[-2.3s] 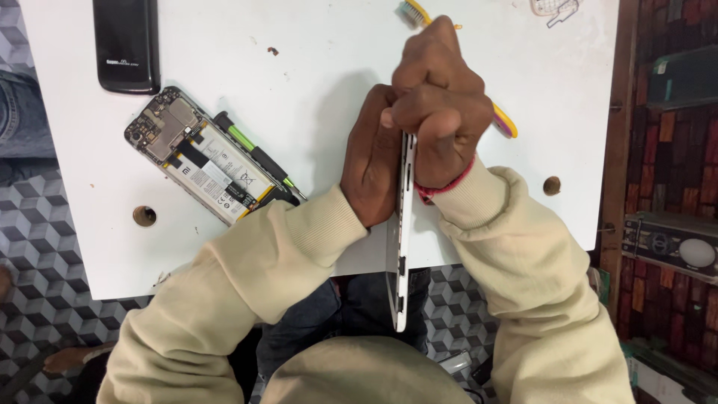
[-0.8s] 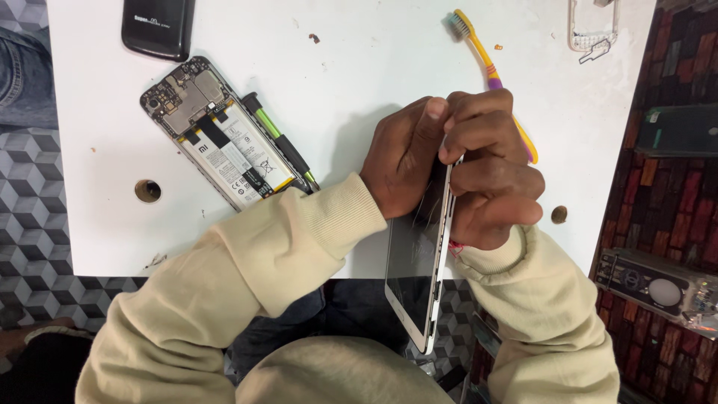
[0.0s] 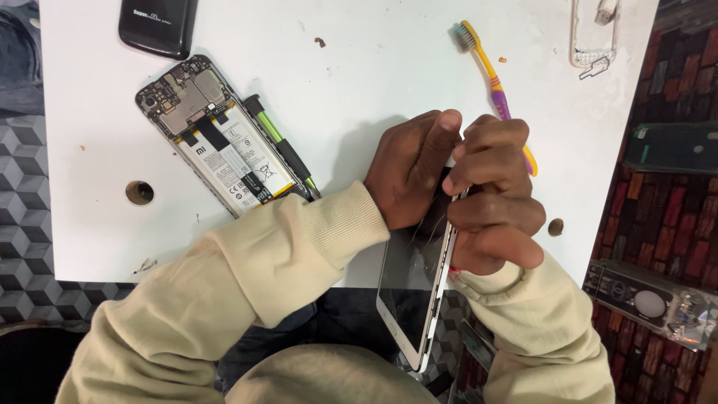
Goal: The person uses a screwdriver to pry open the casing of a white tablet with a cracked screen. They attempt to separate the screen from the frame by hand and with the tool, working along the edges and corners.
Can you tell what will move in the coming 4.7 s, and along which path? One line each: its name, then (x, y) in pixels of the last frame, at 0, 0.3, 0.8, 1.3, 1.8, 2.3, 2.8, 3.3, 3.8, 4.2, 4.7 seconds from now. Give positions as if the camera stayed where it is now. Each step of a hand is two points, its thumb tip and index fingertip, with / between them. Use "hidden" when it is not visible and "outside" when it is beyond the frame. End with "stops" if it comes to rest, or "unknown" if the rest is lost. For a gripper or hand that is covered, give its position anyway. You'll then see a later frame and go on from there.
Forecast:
left hand: (451, 116)/(447, 151) (446, 115)/(445, 151) (442, 116)/(445, 158) (443, 116)/(450, 152) (443, 117)/(444, 156) (441, 117)/(459, 145) stops
right hand: (542, 273)/(458, 223) (530, 290)/(454, 231) (536, 297)/(458, 236) (534, 305)/(459, 243) (530, 286)/(455, 230) (530, 297)/(459, 232) (534, 288)/(455, 230) (539, 290)/(454, 227) (532, 293)/(459, 233) (518, 281)/(457, 233) (528, 263)/(457, 226)

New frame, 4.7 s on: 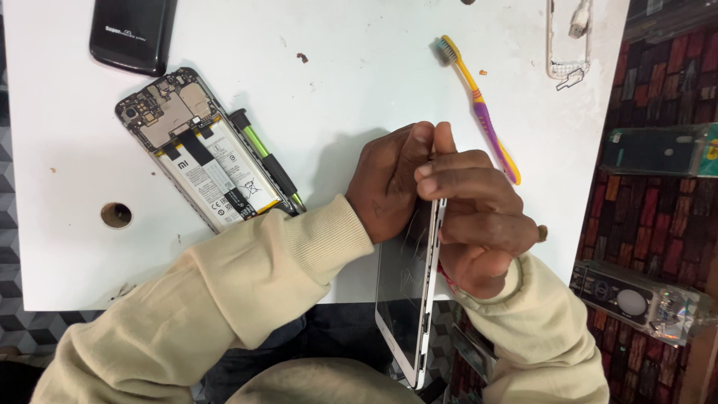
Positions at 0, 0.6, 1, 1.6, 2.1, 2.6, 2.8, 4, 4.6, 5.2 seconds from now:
left hand: (421, 129)/(436, 161) (420, 129)/(436, 162) (420, 128)/(439, 161) (426, 136)/(441, 159) (421, 131)/(442, 164) (424, 132)/(442, 162) (422, 130)/(436, 169) (429, 130)/(421, 178) (440, 143)/(437, 166) (430, 133)/(437, 154)
right hand: (515, 270)/(444, 235) (506, 280)/(449, 240) (501, 295)/(447, 248) (487, 270)/(446, 231) (493, 265)/(448, 229) (485, 269)/(453, 234) (480, 281)/(453, 244) (452, 313)/(458, 278) (420, 263)/(449, 256) (404, 209)/(473, 181)

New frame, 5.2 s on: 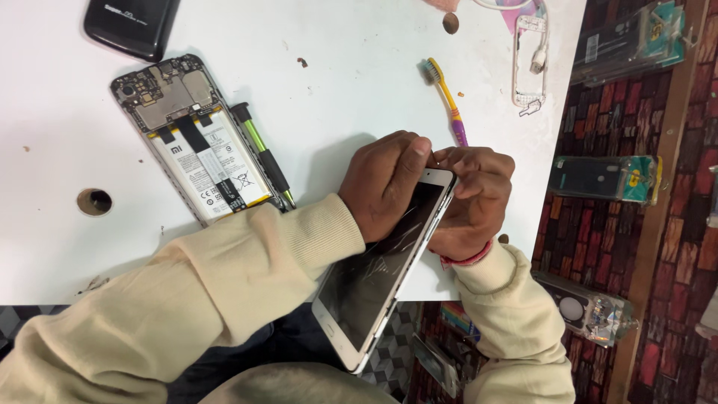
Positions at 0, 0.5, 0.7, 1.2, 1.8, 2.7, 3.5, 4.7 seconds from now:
white tablet with cracked screen: (386, 265) (366, 241) (364, 240) (418, 239) (425, 250) (429, 248) (426, 250) (388, 217)
left hand: (423, 141)/(425, 162) (415, 132)/(415, 167) (427, 141)/(421, 170) (462, 187)/(450, 206) (469, 250)/(478, 183) (461, 240)/(470, 187) (458, 242)/(465, 191) (451, 188)/(464, 106)
right hand: (393, 211)/(458, 187) (383, 244)/(447, 185) (380, 244)/(457, 192) (429, 245)/(529, 225) (473, 279)/(513, 284) (471, 234)/(522, 238) (461, 211)/(512, 209) (387, 221)/(473, 127)

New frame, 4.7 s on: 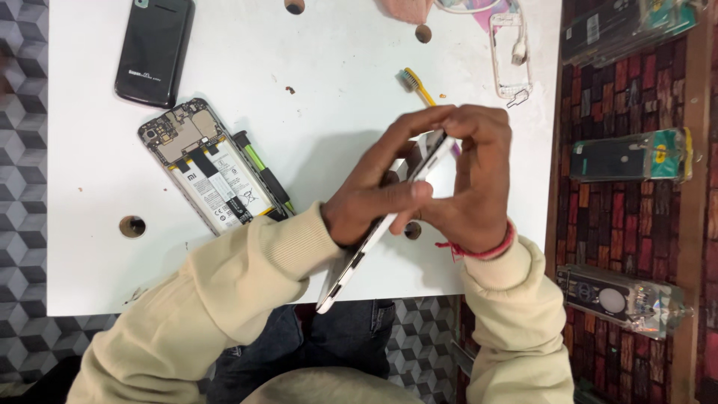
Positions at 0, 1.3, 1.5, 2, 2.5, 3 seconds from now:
white tablet with cracked screen: (381, 222) (371, 211) (375, 212) (376, 211) (373, 209) (374, 204)
left hand: (431, 190)/(445, 110) (393, 157)/(421, 117) (402, 159)/(419, 114) (377, 142)/(420, 120) (371, 145)/(411, 106) (375, 144)/(395, 92)
right hand: (386, 226)/(454, 129) (384, 207)/(426, 123) (386, 194)/(422, 121) (385, 192)/(425, 128) (382, 198)/(416, 128) (386, 189)/(414, 118)

